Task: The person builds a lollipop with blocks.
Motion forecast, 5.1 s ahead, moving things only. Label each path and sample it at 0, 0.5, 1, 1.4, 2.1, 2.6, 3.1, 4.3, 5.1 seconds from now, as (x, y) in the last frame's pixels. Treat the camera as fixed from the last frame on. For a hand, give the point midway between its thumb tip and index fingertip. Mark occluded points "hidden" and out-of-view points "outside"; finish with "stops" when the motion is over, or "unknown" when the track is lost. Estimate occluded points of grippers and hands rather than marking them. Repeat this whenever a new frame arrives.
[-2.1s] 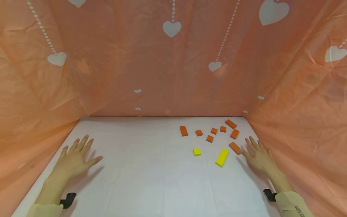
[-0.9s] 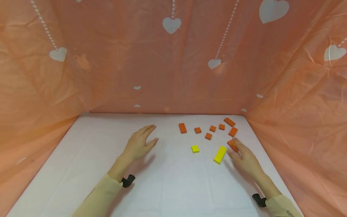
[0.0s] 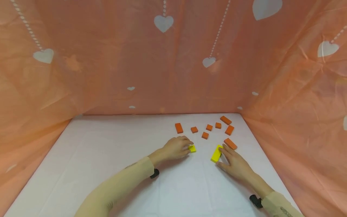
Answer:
small yellow square block: (192, 148) (193, 149) (193, 149) (191, 148) (168, 136) (159, 139) (159, 144) stops
long yellow block: (217, 154) (216, 153) (217, 153) (216, 153) (190, 145) (164, 154) (160, 160) stops
left hand: (189, 148) (190, 152) (191, 152) (189, 150) (166, 139) (156, 141) (157, 146) stops
right hand: (216, 156) (216, 157) (215, 157) (215, 155) (189, 149) (163, 157) (160, 164) stops

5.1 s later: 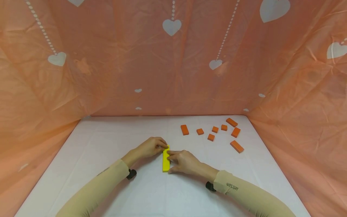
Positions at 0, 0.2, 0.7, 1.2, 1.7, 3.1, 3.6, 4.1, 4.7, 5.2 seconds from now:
orange rectangular block: (184, 130) (184, 130) (184, 130) (184, 130) (185, 130) (178, 132) (169, 140) (166, 143) stops
left hand: (164, 149) (164, 149) (162, 146) (163, 152) (165, 161) stops
right hand: (165, 166) (165, 166) (168, 156) (185, 133) (183, 131) (179, 133) (170, 139) (167, 143) stops

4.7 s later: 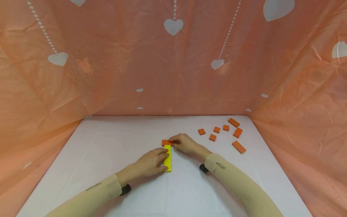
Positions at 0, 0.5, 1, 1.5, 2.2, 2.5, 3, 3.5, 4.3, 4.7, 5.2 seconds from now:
small orange square block: (202, 131) (202, 131) (202, 131) (202, 131) (201, 132) (201, 132) (193, 132) (177, 132) (166, 137) stops
right hand: (169, 144) (168, 144) (178, 134) (199, 129) (201, 133) (200, 133) (192, 133) (176, 133) (165, 137) stops

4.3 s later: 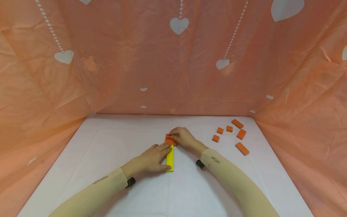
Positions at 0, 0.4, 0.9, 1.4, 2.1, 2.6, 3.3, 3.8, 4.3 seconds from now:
right hand: (168, 136) (167, 137) (167, 137) (168, 137) (169, 135) (189, 130) (215, 136) (214, 139) (212, 136)

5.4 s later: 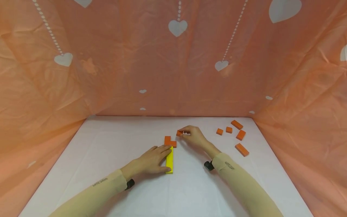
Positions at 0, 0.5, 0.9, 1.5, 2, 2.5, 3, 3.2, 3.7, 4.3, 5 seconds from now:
small orange square block: (179, 134) (175, 137) stops
right hand: (178, 133) (173, 137) (173, 139) (172, 138) (172, 138) (172, 138) (173, 136) (177, 133) (205, 128) (235, 147) (239, 151)

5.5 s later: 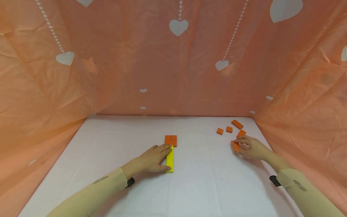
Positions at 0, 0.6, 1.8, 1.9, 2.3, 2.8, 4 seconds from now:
orange rectangular block: (236, 146) (209, 130) (165, 131) (164, 132) (160, 135) stops
right hand: (232, 147) (207, 131) (162, 132) (161, 132) (158, 134) (157, 135) (160, 133)

